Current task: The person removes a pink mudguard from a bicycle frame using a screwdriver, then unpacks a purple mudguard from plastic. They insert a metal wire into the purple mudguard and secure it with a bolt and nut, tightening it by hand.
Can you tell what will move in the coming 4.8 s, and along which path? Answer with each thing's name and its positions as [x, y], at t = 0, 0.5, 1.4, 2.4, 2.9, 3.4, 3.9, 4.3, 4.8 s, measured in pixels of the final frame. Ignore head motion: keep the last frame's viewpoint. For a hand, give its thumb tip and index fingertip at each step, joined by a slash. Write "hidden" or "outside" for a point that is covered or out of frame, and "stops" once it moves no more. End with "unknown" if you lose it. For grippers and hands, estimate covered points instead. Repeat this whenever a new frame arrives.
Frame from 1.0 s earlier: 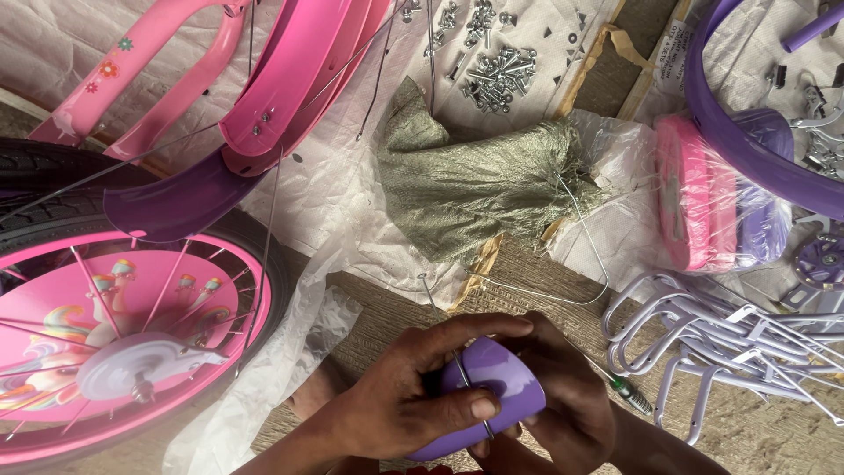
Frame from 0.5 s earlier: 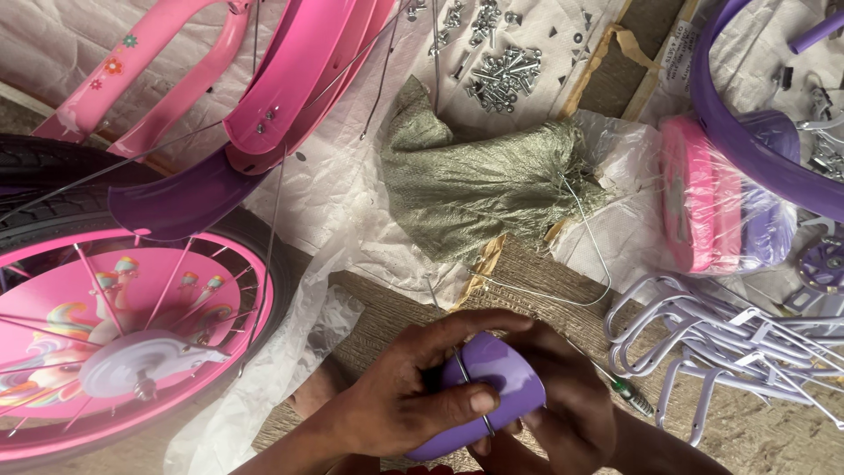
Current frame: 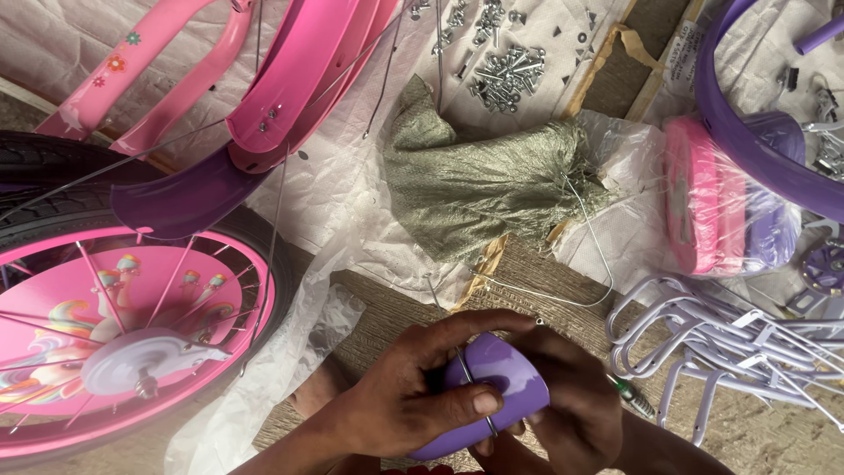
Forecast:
right hand: [530, 398]/[510, 383] [513, 397]/[501, 386] [490, 421]/[515, 374] [533, 404]/[516, 380] [534, 414]/[515, 384] [545, 420]/[517, 384] [505, 408]/[504, 380] [508, 389]/[484, 371] [505, 397]/[482, 374]

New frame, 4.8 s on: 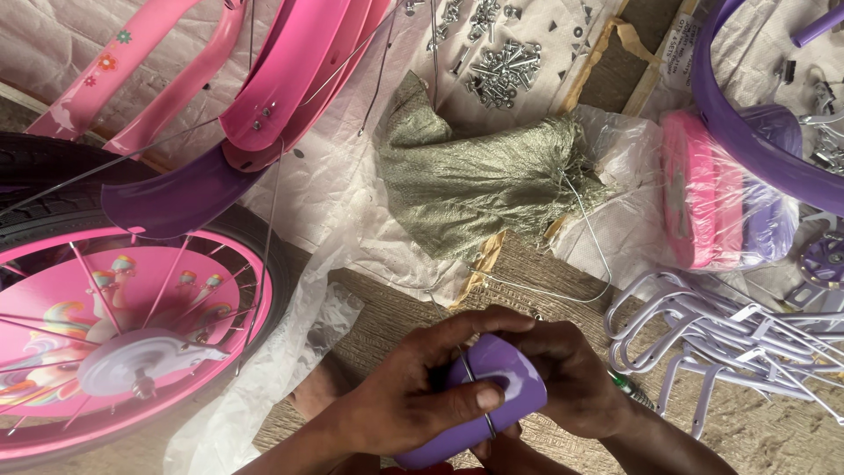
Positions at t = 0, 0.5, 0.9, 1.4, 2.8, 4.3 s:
purple mudguard: [477, 400] [483, 404] [481, 405] [487, 407] [450, 382] [442, 351]
bent metal wire stay: [473, 379] [478, 386] [477, 385] [482, 391] [471, 345] [468, 321]
left hand: [498, 400]/[523, 327] [508, 409]/[534, 334] [506, 404]/[533, 322] [511, 420]/[538, 332] [489, 343]/[500, 283] [466, 334]/[462, 332]
right hand: [503, 393]/[479, 371] [513, 399]/[486, 381] [513, 404]/[482, 374] [515, 410]/[485, 383] [505, 344]/[479, 328] [504, 299]/[481, 305]

